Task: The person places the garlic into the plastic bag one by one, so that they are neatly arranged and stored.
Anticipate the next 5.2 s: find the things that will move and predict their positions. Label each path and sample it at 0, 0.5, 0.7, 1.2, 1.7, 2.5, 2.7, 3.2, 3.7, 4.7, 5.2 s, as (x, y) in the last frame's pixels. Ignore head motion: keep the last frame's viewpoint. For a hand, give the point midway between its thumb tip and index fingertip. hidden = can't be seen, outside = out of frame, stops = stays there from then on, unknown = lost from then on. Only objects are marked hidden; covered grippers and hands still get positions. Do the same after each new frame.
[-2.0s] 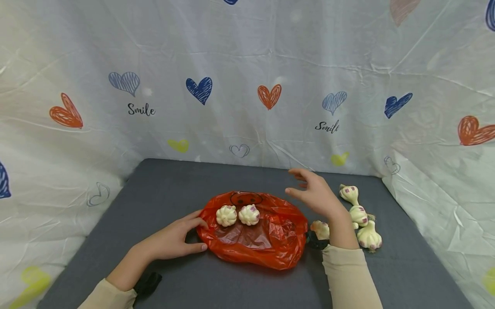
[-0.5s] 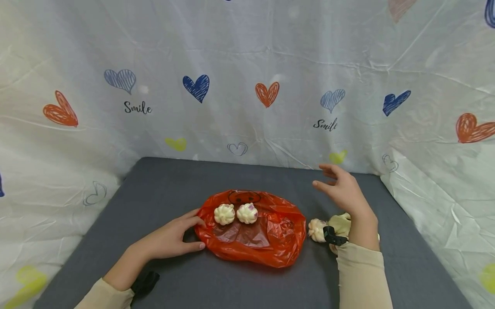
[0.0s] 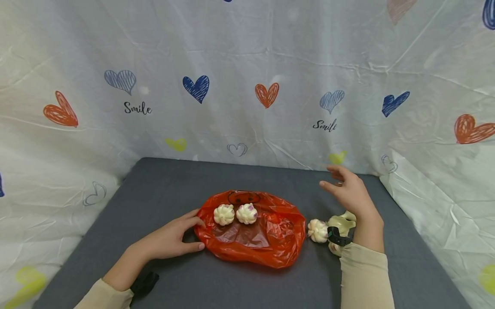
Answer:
white garlic bulb with purple marks: (346, 189) (346, 189) (346, 189) (346, 189) (346, 189) (346, 189) (346, 189) (342, 194) (341, 195) (341, 188) (340, 181)
right hand: (321, 174) (328, 176) (330, 178) (333, 181) (338, 179) (343, 181) (343, 181) (339, 188) (337, 191) (337, 184) (336, 177)

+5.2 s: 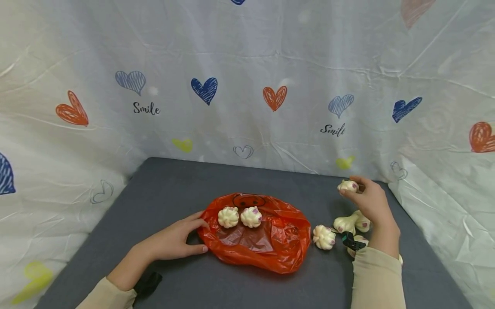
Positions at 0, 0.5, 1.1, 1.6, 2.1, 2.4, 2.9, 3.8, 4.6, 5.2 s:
white garlic bulb with purple marks: (348, 187) (340, 178) (328, 177) (313, 180) (300, 183) (293, 187) (283, 196) (267, 211) (260, 217) (255, 223)
right hand: (344, 182) (336, 173) (323, 174) (309, 179) (297, 183) (289, 188) (280, 198) (265, 212) (256, 217) (255, 216)

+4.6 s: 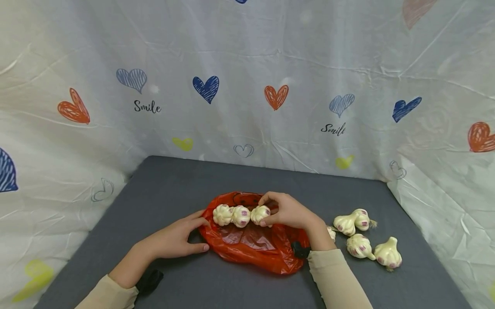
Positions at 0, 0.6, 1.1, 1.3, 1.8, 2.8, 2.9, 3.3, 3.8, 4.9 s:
right hand: (257, 216) (256, 214) (258, 213) (259, 211) (266, 205) (291, 192) (294, 191) (303, 188) (315, 185) (335, 182)

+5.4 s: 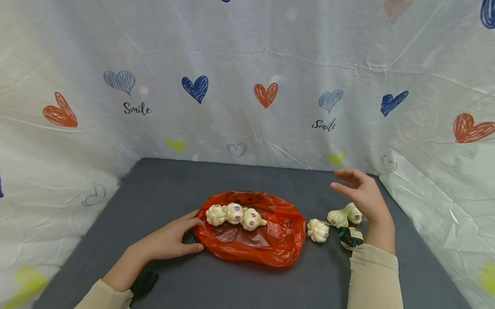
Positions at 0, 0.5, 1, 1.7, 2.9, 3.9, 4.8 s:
right hand: (333, 179) (338, 180) (344, 185) (347, 194) (345, 200) stops

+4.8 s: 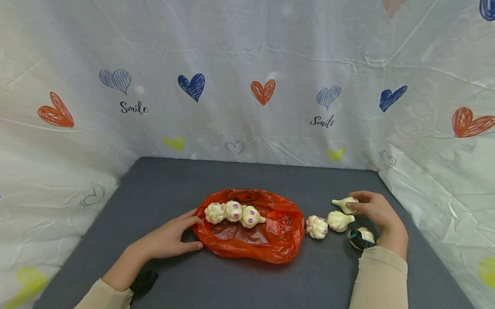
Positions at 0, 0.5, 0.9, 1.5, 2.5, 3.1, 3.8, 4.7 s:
white garlic bulb with long stem: (349, 205) (349, 201) (348, 195) (345, 190) (332, 185) (325, 185) (315, 186) (301, 192)
right hand: (346, 199) (347, 194) (346, 189) (343, 185) (329, 180) (322, 181) (313, 183) (297, 190)

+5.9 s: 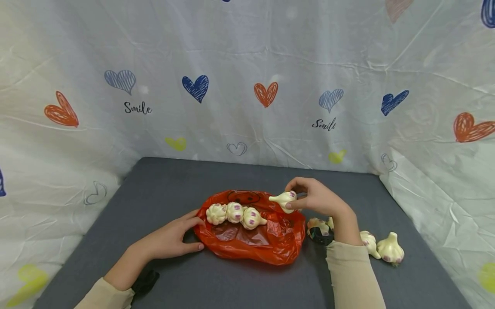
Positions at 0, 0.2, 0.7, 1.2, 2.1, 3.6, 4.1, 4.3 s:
white garlic bulb with long stem: (287, 202) (284, 203) (278, 207) (274, 214) (274, 222) stops
right hand: (283, 200) (281, 201) (276, 206) (271, 213) (268, 212) (280, 190) (297, 190) (302, 195)

